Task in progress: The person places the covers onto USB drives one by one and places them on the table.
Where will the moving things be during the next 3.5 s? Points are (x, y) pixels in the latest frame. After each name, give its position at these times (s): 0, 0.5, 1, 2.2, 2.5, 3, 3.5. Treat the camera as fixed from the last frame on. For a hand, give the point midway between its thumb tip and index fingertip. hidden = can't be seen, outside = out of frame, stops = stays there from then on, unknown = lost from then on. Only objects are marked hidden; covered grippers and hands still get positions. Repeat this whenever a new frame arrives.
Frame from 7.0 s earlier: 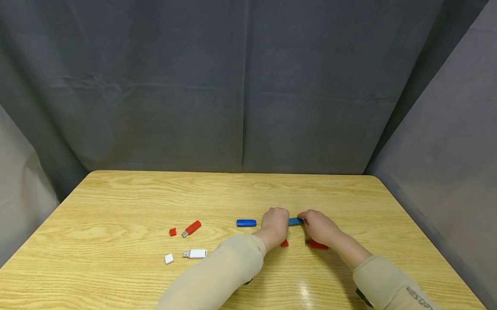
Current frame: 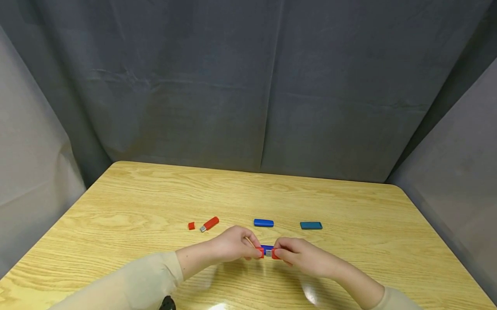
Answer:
dark red USB drive: (280, 255) (279, 256) (277, 256) (279, 252) (278, 252) (277, 247) (279, 244)
dark red USB cap: (261, 252) (262, 254) (267, 256) (270, 250) (269, 249) (268, 245) (265, 243)
left hand: (268, 249) (270, 251) (273, 251) (279, 246) (280, 246) (278, 245) (272, 243)

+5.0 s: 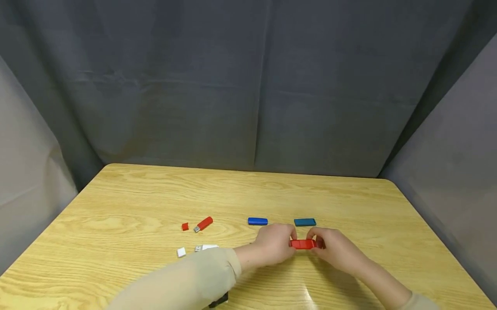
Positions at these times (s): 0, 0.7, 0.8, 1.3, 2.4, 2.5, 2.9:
dark red USB cap: (294, 244) (304, 246) (304, 246) hidden hidden hidden (303, 247)

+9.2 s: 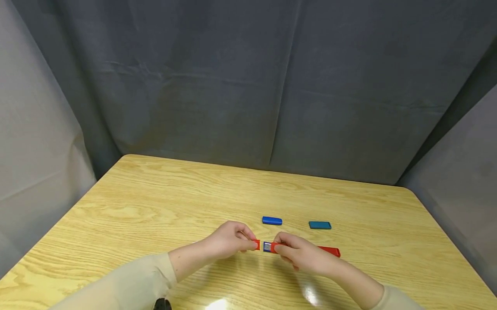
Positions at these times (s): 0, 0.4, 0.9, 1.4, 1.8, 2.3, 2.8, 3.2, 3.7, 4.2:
bright red USB drive: (277, 248) (277, 249) (276, 252) (275, 252) (274, 251) (274, 252) (274, 250) (278, 249) (270, 243) (257, 228)
bright red USB cap: (256, 245) (261, 247) (263, 250) (265, 251) (264, 251) (264, 251) (264, 249) (264, 247) (256, 241) (244, 226)
left hand: (264, 242) (268, 244) (271, 247) (272, 246) (272, 247) (272, 247) (273, 246) (271, 248) (263, 242) (251, 226)
right hand: (281, 246) (280, 247) (278, 250) (278, 250) (277, 250) (277, 250) (277, 249) (277, 250) (278, 244) (267, 229)

